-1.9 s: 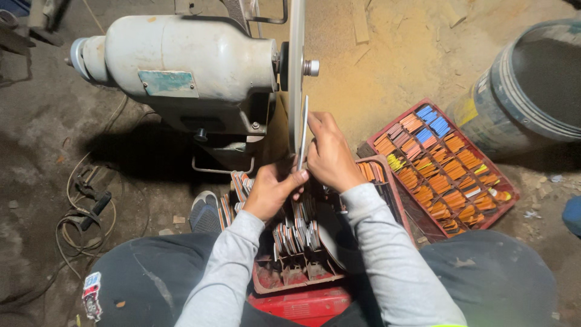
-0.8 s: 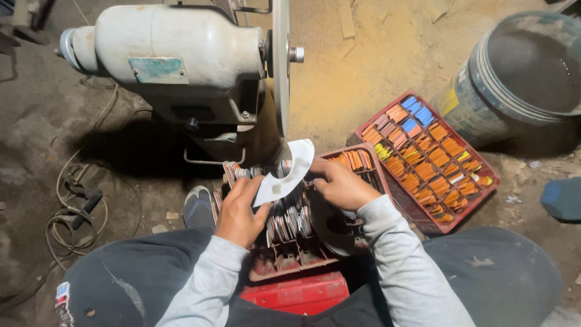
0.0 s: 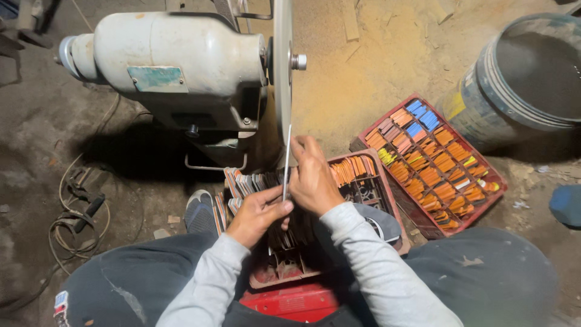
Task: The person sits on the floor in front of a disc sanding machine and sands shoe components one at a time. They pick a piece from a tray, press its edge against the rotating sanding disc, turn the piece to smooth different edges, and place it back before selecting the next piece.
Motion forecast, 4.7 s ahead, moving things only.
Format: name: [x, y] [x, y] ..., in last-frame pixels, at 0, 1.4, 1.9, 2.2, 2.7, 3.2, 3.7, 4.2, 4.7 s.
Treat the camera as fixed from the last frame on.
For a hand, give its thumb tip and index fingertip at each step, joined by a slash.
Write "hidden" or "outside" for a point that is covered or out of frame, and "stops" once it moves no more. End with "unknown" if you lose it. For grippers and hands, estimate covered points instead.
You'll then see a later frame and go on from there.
curved grey shoe piece: [287, 163] [310, 216] [306, 175] [292, 144] [290, 137] [289, 170] [291, 132] [290, 175] [323, 185]
left hand: [289, 208]/[294, 191] [290, 227]/[305, 199] [325, 218]/[304, 173] [302, 180]/[303, 157] [296, 176]/[299, 164] [295, 215]/[268, 171] [296, 167]/[299, 150] [301, 216]/[279, 171] [323, 240]/[320, 190]
right hand: [300, 170]/[289, 139] [318, 215]/[316, 198] [314, 174]/[314, 171] [308, 148]/[298, 130] [306, 147]/[295, 128] [317, 180]/[300, 169] [309, 138]/[295, 119] [317, 172]/[299, 162] [326, 191]/[314, 179]

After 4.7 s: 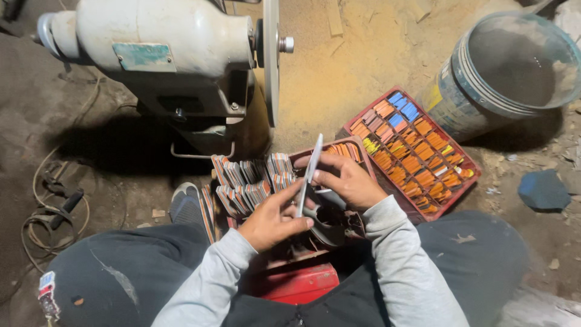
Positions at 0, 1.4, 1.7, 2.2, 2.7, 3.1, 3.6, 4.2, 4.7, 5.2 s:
curved grey shoe piece: [310, 171] [371, 198] stops
curved grey shoe piece: [323, 229] [310, 203] [310, 201] [319, 175] [294, 149] [277, 118] [275, 126] [280, 153] [276, 123] [274, 168]
left hand: [312, 223]/[308, 176] [294, 208]/[286, 181] [293, 207]/[285, 181] [306, 216]/[291, 180] [295, 188]/[284, 166] [284, 153]/[284, 147] [282, 165]/[283, 157] [279, 193]/[268, 169] [284, 165]/[282, 153] [270, 203]/[264, 178]
right hand: [313, 176]/[302, 165] [317, 217]/[320, 212] [315, 220]/[316, 216] [321, 193]/[321, 177] [300, 161]/[295, 133] [291, 125]/[281, 97] [294, 136]/[279, 109] [300, 150]/[285, 136] [293, 129]/[280, 106] [300, 161]/[282, 154]

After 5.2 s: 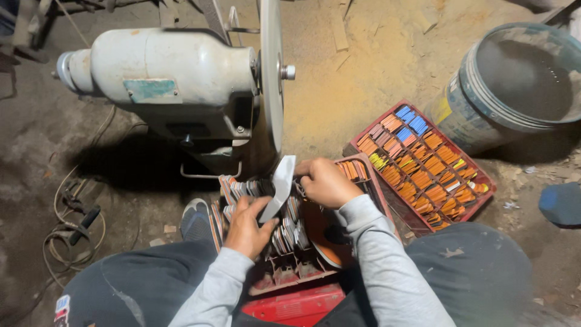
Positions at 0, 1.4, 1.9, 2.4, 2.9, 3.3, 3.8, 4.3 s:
curved grey shoe piece: [281, 186] [282, 185] [283, 137] [281, 156] [288, 174] [283, 156] [283, 188] [284, 142]
left hand: [277, 220]/[271, 196] [279, 222]/[273, 196] [289, 180]/[286, 167] [285, 199]/[288, 185] [285, 217]/[277, 189] [290, 203]/[288, 179] [271, 226]/[271, 199] [293, 186]/[290, 168]
right hand: [305, 179]/[288, 172] [302, 188]/[290, 187] [295, 145]/[284, 122] [288, 164]/[283, 143] [306, 175]/[289, 163] [295, 161]/[284, 140] [308, 197]/[292, 190] [299, 153]/[285, 122]

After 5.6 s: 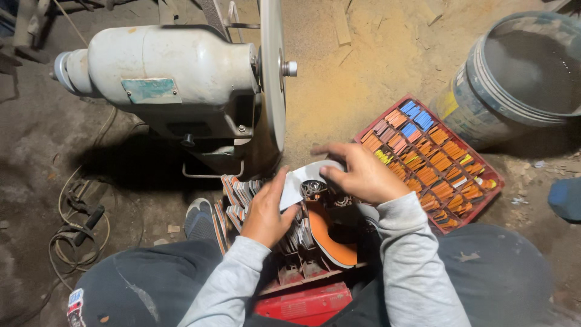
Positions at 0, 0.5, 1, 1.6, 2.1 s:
curved grey shoe piece: [307, 174] [285, 136] [284, 155] [292, 157] [284, 169]
left hand: [302, 204]/[283, 163] [296, 169]/[296, 160] [295, 189]/[298, 181] [304, 190]/[298, 170] [293, 208]/[296, 189]
right hand: [325, 172]/[317, 154] [307, 142]/[289, 123] [306, 160]/[288, 145] [308, 148]/[298, 142] [302, 170]/[290, 155]

